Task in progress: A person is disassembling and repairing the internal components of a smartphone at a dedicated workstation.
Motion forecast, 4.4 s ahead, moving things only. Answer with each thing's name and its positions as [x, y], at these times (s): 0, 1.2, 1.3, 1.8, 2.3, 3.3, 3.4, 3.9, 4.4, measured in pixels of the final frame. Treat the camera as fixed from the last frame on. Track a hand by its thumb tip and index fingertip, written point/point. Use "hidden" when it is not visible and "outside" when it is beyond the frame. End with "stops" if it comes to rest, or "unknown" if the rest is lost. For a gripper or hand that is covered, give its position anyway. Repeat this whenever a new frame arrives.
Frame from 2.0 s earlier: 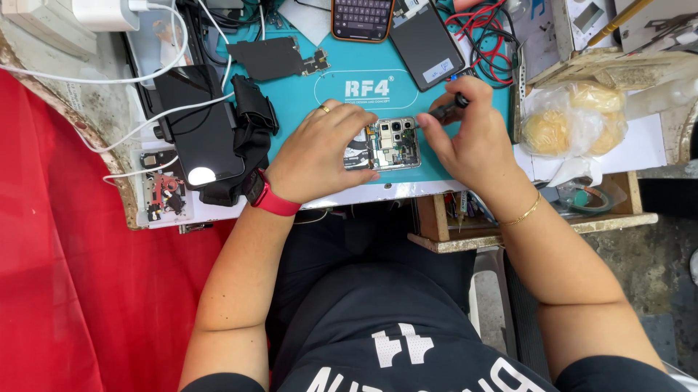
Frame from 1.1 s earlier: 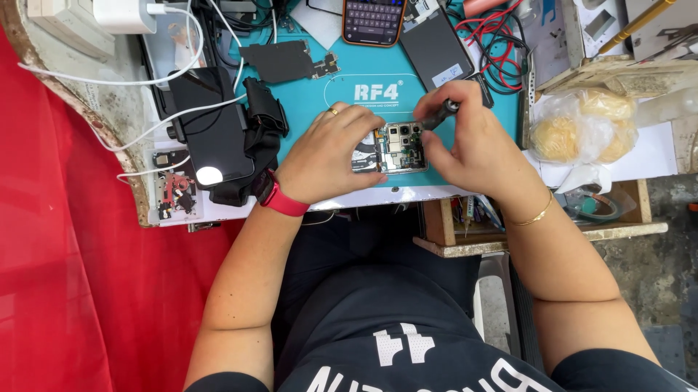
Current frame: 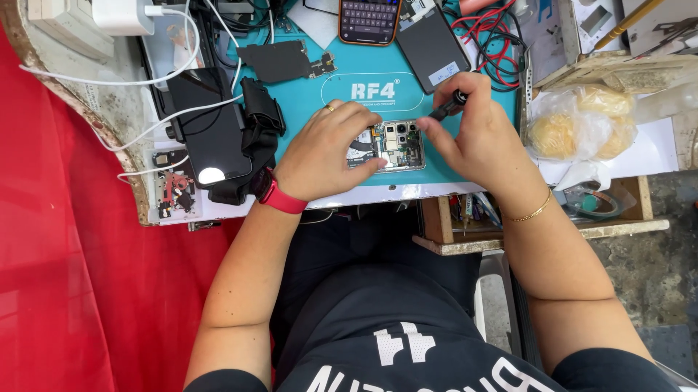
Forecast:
black precision screwdriver: [445, 109] [460, 105] [459, 106] [454, 106] [453, 107] [439, 113] [442, 111] [451, 103] [461, 95]
left hand: [375, 163]/[379, 124] [403, 136]/[404, 131] [393, 125]/[399, 127] [389, 118]/[392, 118] [380, 111]/[382, 109] [380, 116]/[381, 111] [391, 134]/[393, 119] [398, 130]/[390, 135] [386, 118]/[379, 124]
right hand: [428, 120]/[447, 95] [445, 119]/[471, 90] [444, 119]/[468, 91] [441, 120]/[462, 93] [440, 121]/[459, 94] [431, 132]/[443, 95] [429, 124]/[446, 96] [433, 118]/[466, 87] [441, 107]/[480, 78]

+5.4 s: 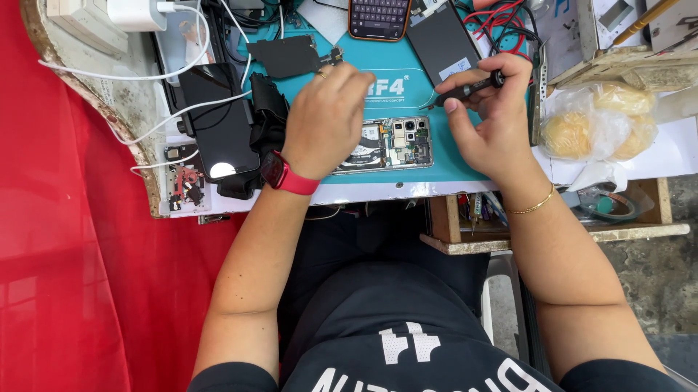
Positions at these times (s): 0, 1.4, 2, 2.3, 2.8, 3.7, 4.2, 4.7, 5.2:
black precision screwdriver: [466, 90] [450, 100] [451, 92] [435, 94] [433, 98] [444, 98] [445, 98] [444, 98] [439, 101]
left hand: [352, 92]/[370, 85] [359, 106]/[368, 104] [371, 118]/[370, 118] [370, 116]/[370, 117] [370, 116]/[370, 117] [393, 65]/[410, 1] [393, 70]/[404, 62] [395, 71]/[407, 62] [348, 99]/[355, 96]
right hand: [451, 99]/[480, 75] [434, 110]/[450, 88] [423, 108]/[456, 80] [413, 112]/[434, 86] [411, 113]/[434, 84] [427, 107]/[443, 90] stops

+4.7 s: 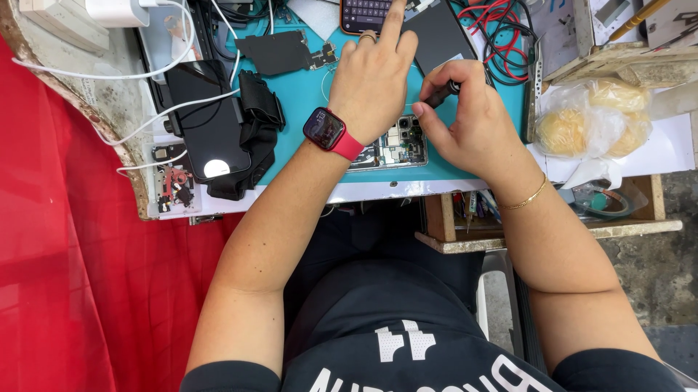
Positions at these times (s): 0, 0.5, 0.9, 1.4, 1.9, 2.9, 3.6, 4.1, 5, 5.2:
opened smartphone with exposed internals: [371, 145] [371, 145] [371, 145] [371, 145] [371, 145] [371, 145] [371, 145] [374, 142] [365, 108] [377, 140]
black precision screwdriver: [440, 96] [434, 99] [437, 96] [439, 95] [441, 94] [467, 60] [464, 68] [463, 68] [447, 94] [440, 105]
left hand: [389, 67]/[402, 57] [341, 96]/[348, 94] [369, 115]/[367, 111] [352, 101]/[363, 101] [366, 110]/[372, 112] [324, 51]/[334, 56] [372, 123]/[366, 93] [373, 177]/[363, 130] [332, 98]/[287, 72] [392, 179]/[389, 99]
right hand: [421, 105]/[437, 87] [417, 104]/[433, 88] [432, 110]/[443, 84] [431, 108]/[446, 81] [426, 110]/[449, 80] [463, 73]/[465, 25] [463, 78]/[456, 47] [463, 78]/[456, 50] [425, 102]/[416, 101] [420, 115]/[406, 118]

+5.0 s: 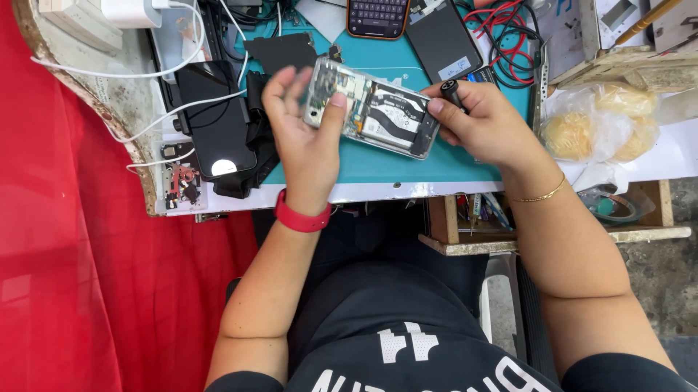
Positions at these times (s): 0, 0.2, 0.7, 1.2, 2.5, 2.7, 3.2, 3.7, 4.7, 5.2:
opened smartphone with exposed internals: [371, 109] [382, 141] [369, 142] stops
black precision screwdriver: [453, 96] [445, 107] [488, 87] [455, 132] [442, 149] [449, 142] [448, 142] [447, 143] [444, 147] [448, 129]
left hand: [339, 98]/[295, 72] [397, 180]/[395, 100] [388, 175]/[392, 111] [385, 173]/[387, 117] [384, 171]/[384, 120] [384, 171]/[384, 120] [384, 171]/[385, 119] [383, 171]/[384, 120] [383, 171]/[384, 121] [404, 175]/[400, 134]
right hand: [431, 104]/[422, 103] [426, 117]/[411, 120] [486, 67]/[456, 84] [442, 131]/[456, 115] [431, 161]/[440, 143] [435, 146]/[454, 131] [428, 146]/[453, 131] [428, 151]/[451, 133] [432, 160]/[451, 137] [438, 144]/[457, 118]

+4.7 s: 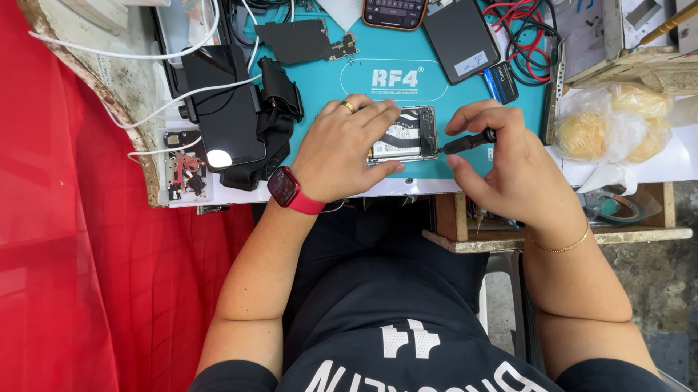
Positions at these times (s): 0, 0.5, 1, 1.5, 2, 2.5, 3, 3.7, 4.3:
black precision screwdriver: [465, 143] [471, 125] [476, 114] [469, 118] [463, 121] [459, 127] [461, 126] [468, 119] [473, 107]
left hand: [396, 166]/[399, 114] [418, 171]/[416, 128] [391, 96]/[368, 114] [380, 107]/[374, 115] [384, 108]/[377, 118] [378, 102]/[374, 114] [383, 107]/[379, 118] [398, 123]/[396, 128] [409, 134]/[405, 134]
right hand: [450, 155]/[473, 132] [459, 140]/[481, 114] [464, 123]/[485, 95] [453, 128]/[476, 105] [439, 130]/[469, 110] [442, 133]/[468, 117] [447, 137]/[469, 116] [456, 134]/[483, 108] [460, 121]/[498, 95]

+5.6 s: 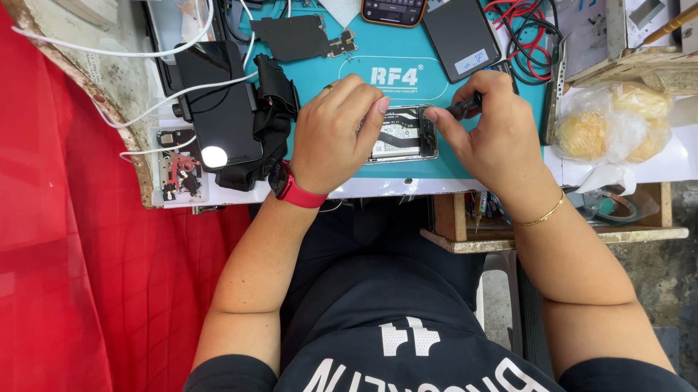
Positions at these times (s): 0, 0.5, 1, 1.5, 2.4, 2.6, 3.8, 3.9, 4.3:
black precision screwdriver: [460, 108] [448, 97] [459, 97] [455, 105] [460, 106] [463, 101] [470, 88] [468, 90] [467, 84]
left hand: [380, 100]/[377, 111] [379, 99]/[380, 102] [388, 106]/[388, 109] [396, 116]/[392, 117] [397, 118]/[396, 116] [397, 119]/[397, 116] [382, 98]/[384, 105] [372, 90]/[373, 100] [366, 88]/[368, 95]
right hand: [432, 114]/[467, 96] [424, 110]/[446, 87] [435, 105]/[463, 85] [431, 116]/[462, 92] [463, 121]/[470, 96] [450, 115]/[471, 92] [457, 94]/[483, 75] [455, 96]/[479, 76] [442, 87]/[470, 73]

